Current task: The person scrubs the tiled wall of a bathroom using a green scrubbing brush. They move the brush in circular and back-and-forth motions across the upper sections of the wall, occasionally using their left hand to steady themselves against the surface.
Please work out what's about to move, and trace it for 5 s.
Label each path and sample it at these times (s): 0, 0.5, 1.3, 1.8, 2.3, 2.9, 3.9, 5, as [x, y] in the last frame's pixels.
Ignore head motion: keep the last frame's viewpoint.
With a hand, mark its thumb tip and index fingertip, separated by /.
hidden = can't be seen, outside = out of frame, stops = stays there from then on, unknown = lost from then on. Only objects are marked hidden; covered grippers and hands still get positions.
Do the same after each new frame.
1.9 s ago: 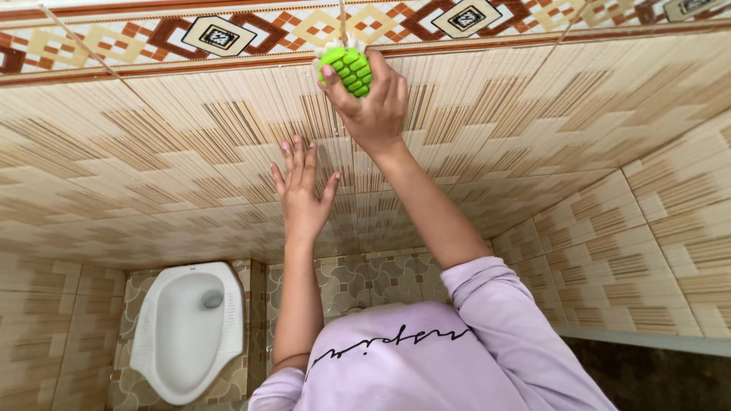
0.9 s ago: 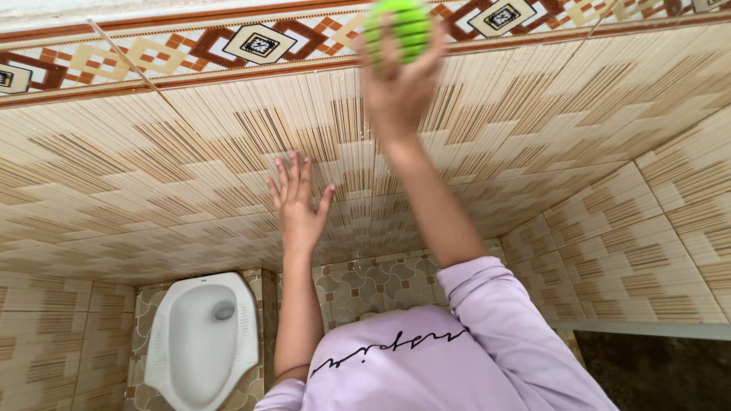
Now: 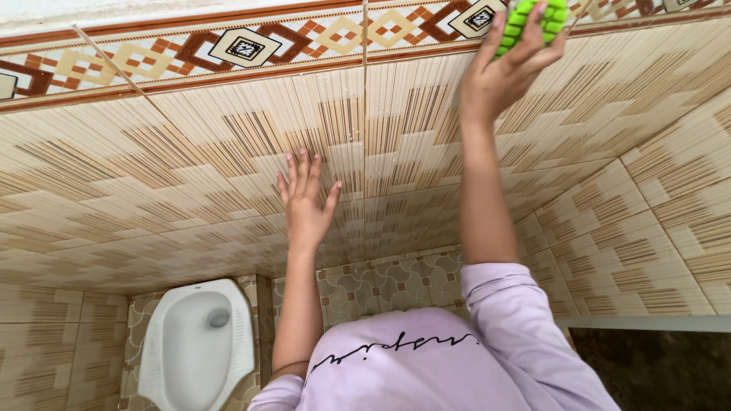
green scrubbing brush: [531, 24] [354, 109] [452, 49] [370, 150] [401, 50] [379, 76] [351, 53] [350, 58]
left hand: [341, 184]/[318, 154] [338, 185]/[313, 156] [326, 191]/[304, 165] [337, 191]/[311, 163] [322, 196]/[296, 168] [322, 193]/[296, 164] [309, 200]/[282, 173] [299, 200]/[273, 174]
right hand: [505, 23]/[549, 7] [330, 122]/[339, 115] [420, 56]/[447, 42] [354, 156]/[363, 143] [362, 58]/[386, 47] [345, 84]/[364, 73] [316, 63]/[333, 48] [314, 75]/[334, 55]

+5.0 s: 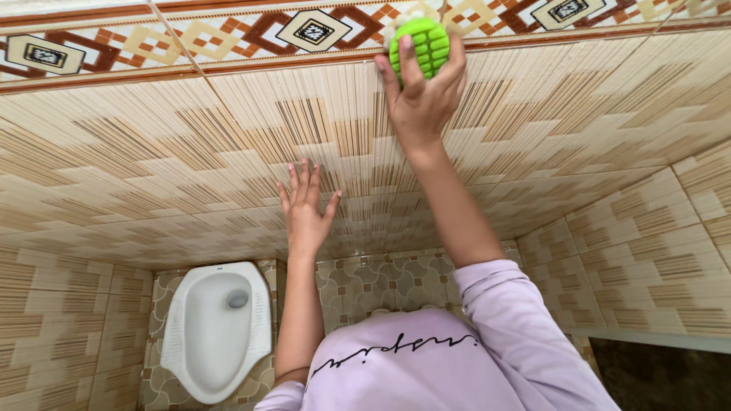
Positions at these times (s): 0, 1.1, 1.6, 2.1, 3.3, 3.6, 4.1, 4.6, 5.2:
green scrubbing brush: [419, 49] [414, 42] [384, 149] [427, 184] [426, 150] [547, 126] [583, 114] [587, 110] [443, 126]
left hand: [340, 192]/[315, 164] [353, 198]/[329, 168] [366, 201]/[344, 170] [372, 206]/[352, 176] [386, 125]/[374, 102] [385, 125]/[373, 102] [391, 119]/[377, 98] [412, 156]/[378, 111] [409, 155]/[377, 116]
right hand: [376, 65]/[406, 45] [375, 53]/[401, 31] [370, 160]/[372, 151] [436, 167]/[447, 149] [402, 151]/[419, 147] [525, 121]/[555, 116] [559, 115]/[592, 113] [575, 107]/[606, 106] [424, 133]/[440, 131]

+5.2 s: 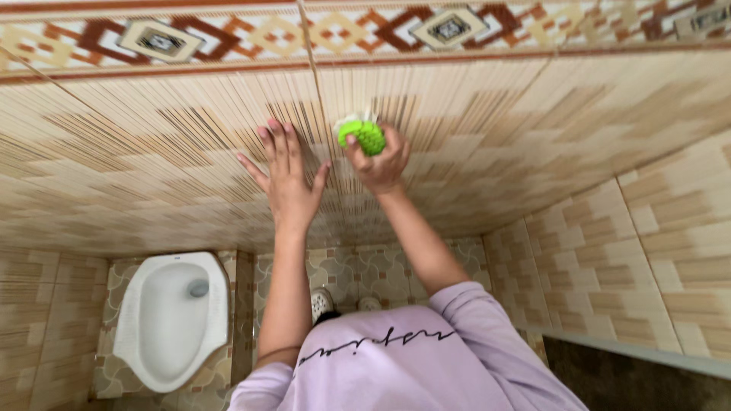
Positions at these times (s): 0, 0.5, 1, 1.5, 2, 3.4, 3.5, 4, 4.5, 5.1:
green scrubbing brush: [362, 136] [556, 86] [526, 84] [367, 127] [548, 79] [519, 120] [521, 121] [366, 150] [363, 154] [354, 160]
left hand: [329, 164]/[285, 124] [331, 169]/[286, 126] [331, 176]/[287, 127] [327, 176]/[285, 126] [329, 172]/[288, 129] [334, 181]/[290, 138] stops
right hand: [346, 140]/[353, 143] [529, 80]/[572, 80] [502, 75]/[539, 81] [349, 129]/[355, 124] [525, 74]/[571, 73] [495, 112]/[529, 117] [498, 115]/[531, 119] [344, 152]/[359, 155] [350, 161]/[354, 162] [341, 168]/[347, 166]

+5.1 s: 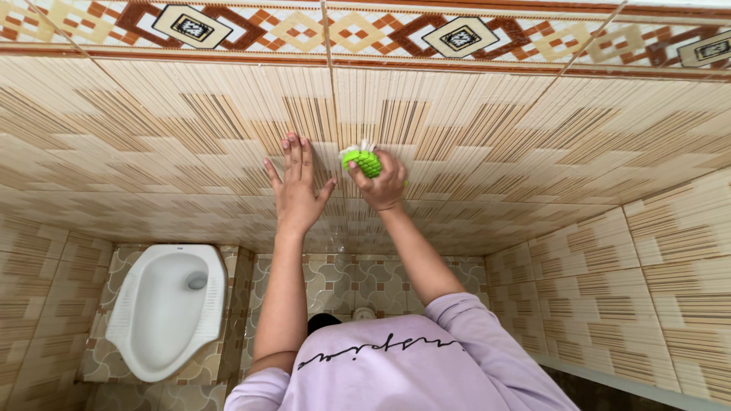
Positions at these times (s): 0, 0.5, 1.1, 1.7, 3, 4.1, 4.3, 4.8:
green scrubbing brush: [361, 161] [381, 133] [371, 134] [348, 184] [356, 190] [347, 190] [347, 199] [347, 193]
left hand: [336, 182]/[302, 137] [335, 183]/[303, 137] [332, 187]/[303, 142] [324, 195]/[305, 147] [278, 189]/[255, 145] stops
right hand: [348, 168]/[353, 166] [369, 129]/[395, 115] [347, 134]/[359, 135] [339, 188]/[338, 186] [343, 188]/[350, 190] [332, 186]/[339, 189] [334, 200]/[340, 195] [332, 193]/[339, 191]

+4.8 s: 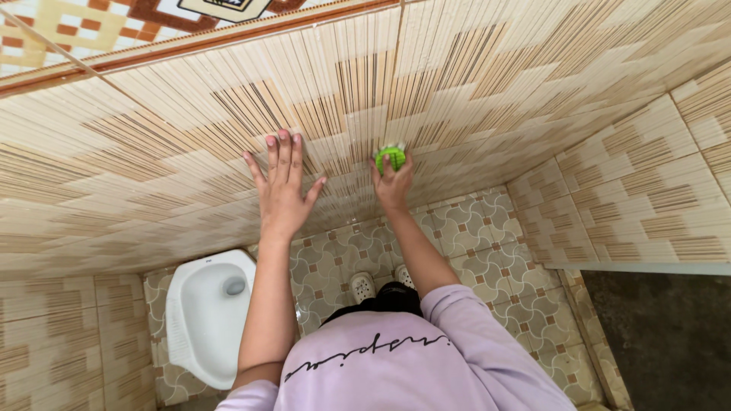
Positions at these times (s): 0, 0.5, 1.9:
green scrubbing brush: [391, 158] [392, 139] [453, 178]
right hand: [370, 162]/[387, 158] [368, 143]/[388, 137] [486, 165]/[451, 158]

